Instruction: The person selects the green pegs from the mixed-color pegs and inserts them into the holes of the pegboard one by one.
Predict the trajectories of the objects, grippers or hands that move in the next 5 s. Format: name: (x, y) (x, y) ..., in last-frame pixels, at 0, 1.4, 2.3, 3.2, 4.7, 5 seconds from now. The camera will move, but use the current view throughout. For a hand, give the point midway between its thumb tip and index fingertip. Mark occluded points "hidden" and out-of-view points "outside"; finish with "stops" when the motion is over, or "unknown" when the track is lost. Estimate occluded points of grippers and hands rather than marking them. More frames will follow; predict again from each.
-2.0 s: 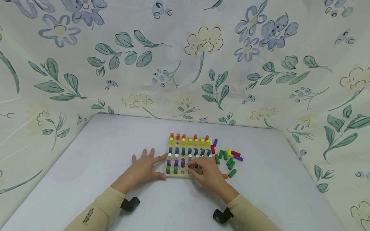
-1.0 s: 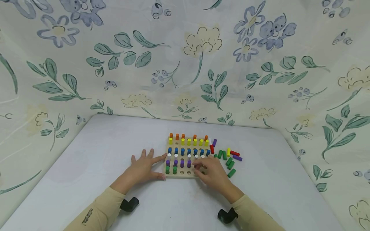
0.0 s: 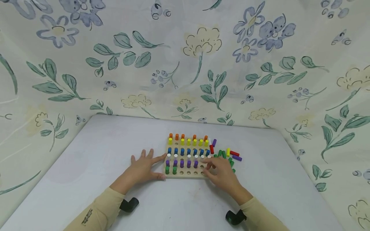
right hand: (193, 165) (205, 167) (214, 168) (218, 171) (222, 165) (225, 164)

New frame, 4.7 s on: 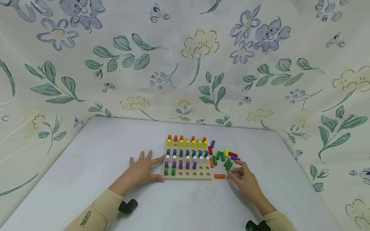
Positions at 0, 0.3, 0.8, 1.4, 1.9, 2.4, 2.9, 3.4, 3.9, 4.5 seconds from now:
green wooden peg: (230, 174) (230, 174) (230, 174) (231, 173) (231, 173) (230, 173) (230, 173) (227, 173) (224, 173) (220, 173)
right hand: (221, 166) (224, 164) (224, 164) (221, 169) (221, 171) (220, 171) (219, 170) (216, 170) (213, 170) (209, 170)

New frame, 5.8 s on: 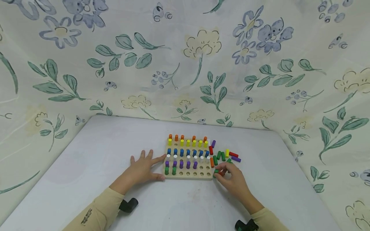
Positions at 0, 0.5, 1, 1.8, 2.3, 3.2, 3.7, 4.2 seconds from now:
green wooden peg: (216, 172) (212, 172) (208, 172) (202, 173) (198, 173) (193, 172) (188, 172) (184, 171)
right hand: (205, 171) (202, 170) (198, 170) (192, 171) (187, 171) (182, 171) (178, 170) (175, 169)

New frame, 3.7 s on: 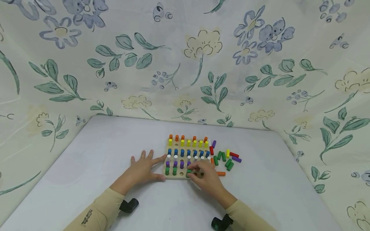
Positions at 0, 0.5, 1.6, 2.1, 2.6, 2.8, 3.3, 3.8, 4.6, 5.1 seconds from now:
right hand: (178, 171) (175, 170) (172, 169) (174, 169) (178, 168) (179, 168) (184, 166) (188, 167) (194, 167) (197, 167)

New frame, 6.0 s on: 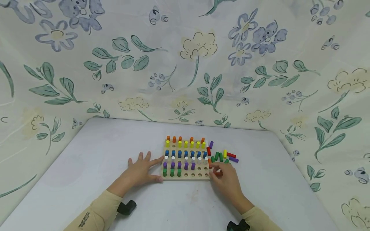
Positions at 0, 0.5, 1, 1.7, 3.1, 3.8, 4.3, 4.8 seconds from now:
right hand: (200, 168) (203, 168) (206, 167) (210, 166) (216, 164) (216, 164) (217, 162) (218, 161)

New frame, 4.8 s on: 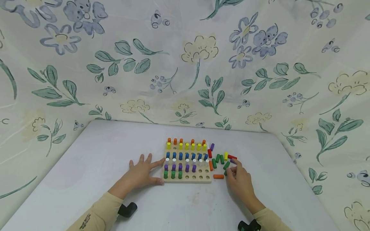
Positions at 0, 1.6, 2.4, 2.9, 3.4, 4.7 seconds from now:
green wooden peg: (226, 173) (227, 170) (226, 169) (225, 169) (223, 169) (216, 170)
right hand: (219, 164) (215, 169) (215, 168) (213, 168) (210, 168) (204, 168)

